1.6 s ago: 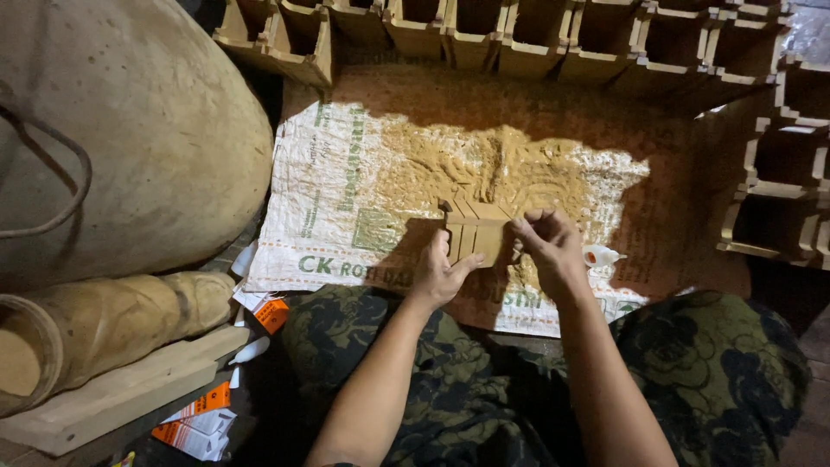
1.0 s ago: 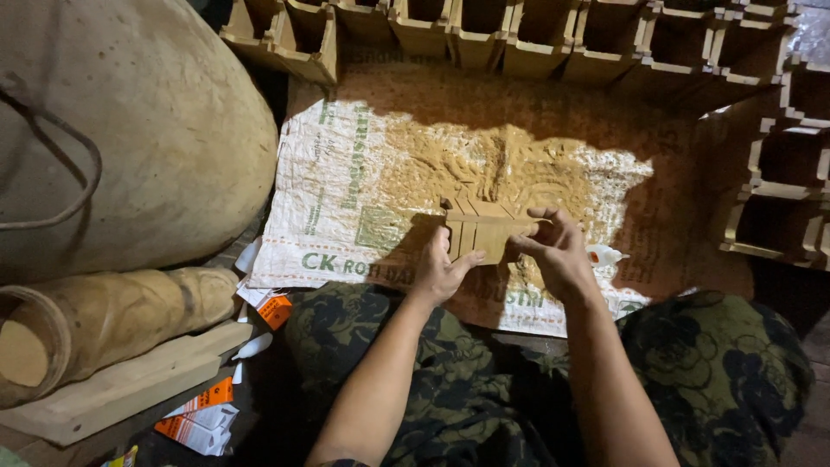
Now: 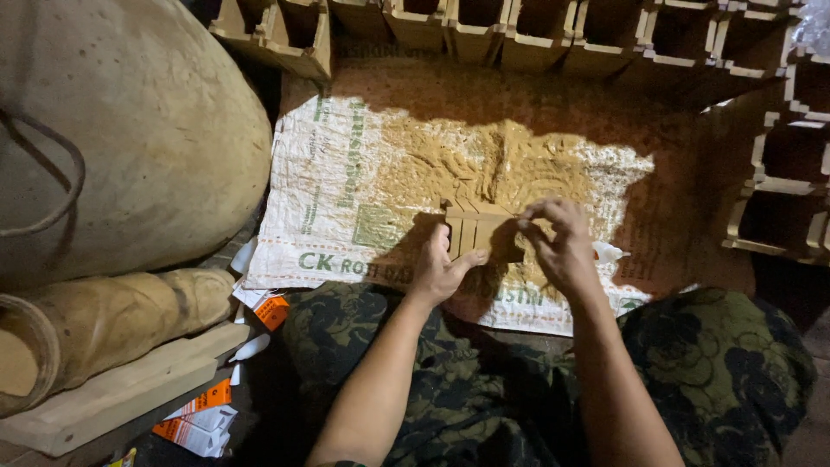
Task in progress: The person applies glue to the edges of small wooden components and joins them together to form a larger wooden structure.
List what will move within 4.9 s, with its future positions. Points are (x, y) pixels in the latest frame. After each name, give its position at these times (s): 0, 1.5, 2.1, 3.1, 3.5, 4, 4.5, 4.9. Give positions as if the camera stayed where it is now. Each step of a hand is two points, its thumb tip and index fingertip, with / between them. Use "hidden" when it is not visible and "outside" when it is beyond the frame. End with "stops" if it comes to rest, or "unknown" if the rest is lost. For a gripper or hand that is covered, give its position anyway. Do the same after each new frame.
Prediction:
small slotted wooden box: (482, 233) (483, 232) (481, 232) (481, 224) (473, 219) (497, 237) (505, 234) (508, 236)
small white glue bottle: (606, 253) (606, 253) (606, 253) (606, 253) (603, 254) (593, 241) (498, 255) (491, 254)
left hand: (483, 252)/(453, 248) (483, 250)/(448, 250) (462, 265)/(456, 252) (475, 242)/(438, 215) (435, 232)/(441, 217) (466, 256)/(458, 234) (469, 255)/(471, 242) (460, 258)/(467, 239)
right hand: (521, 225)/(525, 225) (536, 246)/(532, 243) (493, 209)/(494, 212) (592, 289)/(624, 288) (590, 263)/(620, 247) (584, 249)/(602, 238) (498, 264)/(505, 248) (496, 262)/(500, 250)

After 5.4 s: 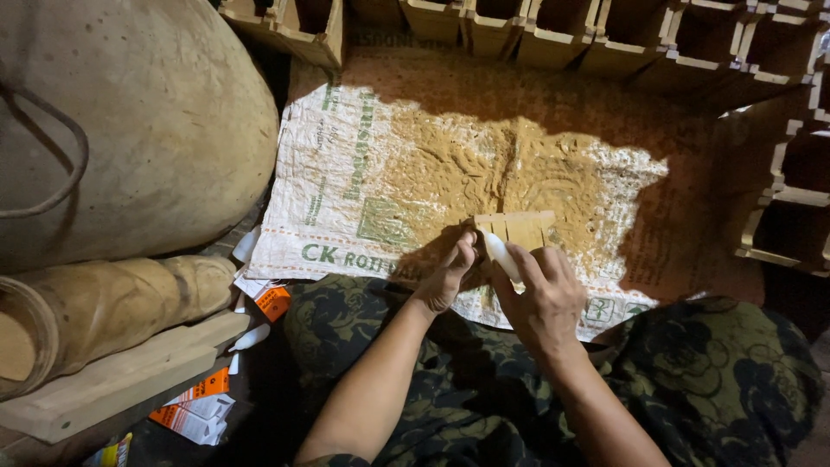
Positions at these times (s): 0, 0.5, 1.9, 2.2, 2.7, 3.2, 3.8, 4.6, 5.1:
small white glue bottle: (502, 256) (504, 257) (502, 261) (502, 261) (503, 262) (505, 260) (515, 258) (523, 257) (529, 257)
left hand: (472, 243)/(479, 229) (484, 231)/(500, 219) (470, 250)/(479, 236) (467, 246)/(476, 231) (470, 243)/(485, 234) (471, 243)/(484, 230) (475, 246)/(483, 230) stops
right hand: (504, 262)/(508, 251) (503, 262)/(511, 253) (508, 264)/(515, 256) (503, 264)/(511, 256) (502, 264)/(510, 254) (506, 263)/(513, 255) (521, 262)/(525, 257) (527, 264)/(530, 253) (533, 261)/(535, 253)

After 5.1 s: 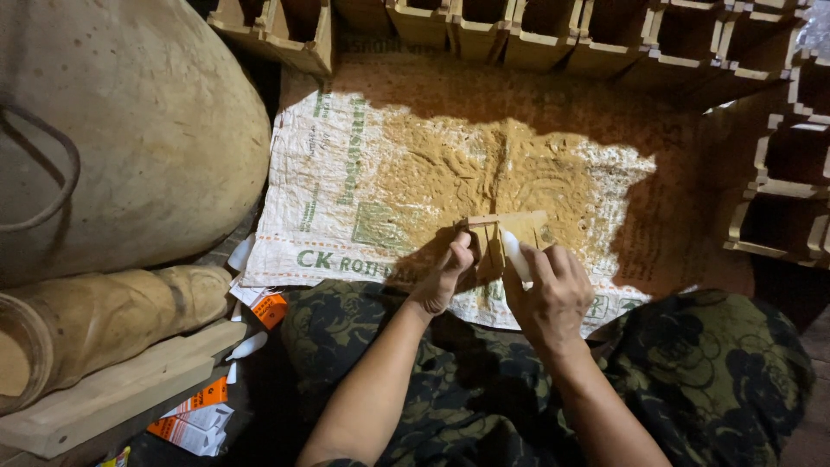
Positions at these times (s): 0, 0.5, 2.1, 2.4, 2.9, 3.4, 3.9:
small white glue bottle: (516, 256) (521, 254) (543, 251) (547, 250) (551, 247) (588, 228) (637, 218)
left hand: (466, 249)/(477, 235) (465, 252)/(476, 237) (458, 251)/(474, 232) (465, 248)/(482, 229) (464, 247)/(476, 238) (476, 242)/(469, 227) (475, 269)/(463, 233)
right hand: (520, 260)/(522, 252) (524, 259)/(528, 251) (542, 257)/(548, 249) (546, 255)/(554, 249) (549, 253)/(555, 246) (573, 233)/(590, 226) (612, 224)/(632, 214)

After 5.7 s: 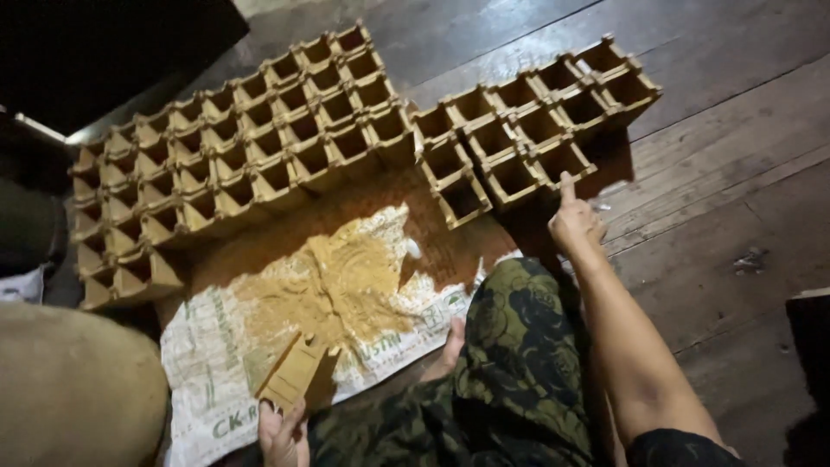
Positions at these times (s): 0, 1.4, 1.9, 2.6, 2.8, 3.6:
small slotted wooden box: (294, 370) (306, 351) (307, 347) (314, 351) (312, 363) (319, 361)
left hand: (301, 400)/(274, 374) (305, 378)/(269, 368) (310, 380)/(272, 370) (315, 385)/(286, 372) (317, 384)/(297, 360) (302, 389)/(288, 385)
right hand: (565, 213)/(571, 171) (590, 284)/(594, 290) (568, 263)/(577, 253) (392, 350)/(385, 337) (394, 353)/(384, 337) (407, 337)/(387, 317)

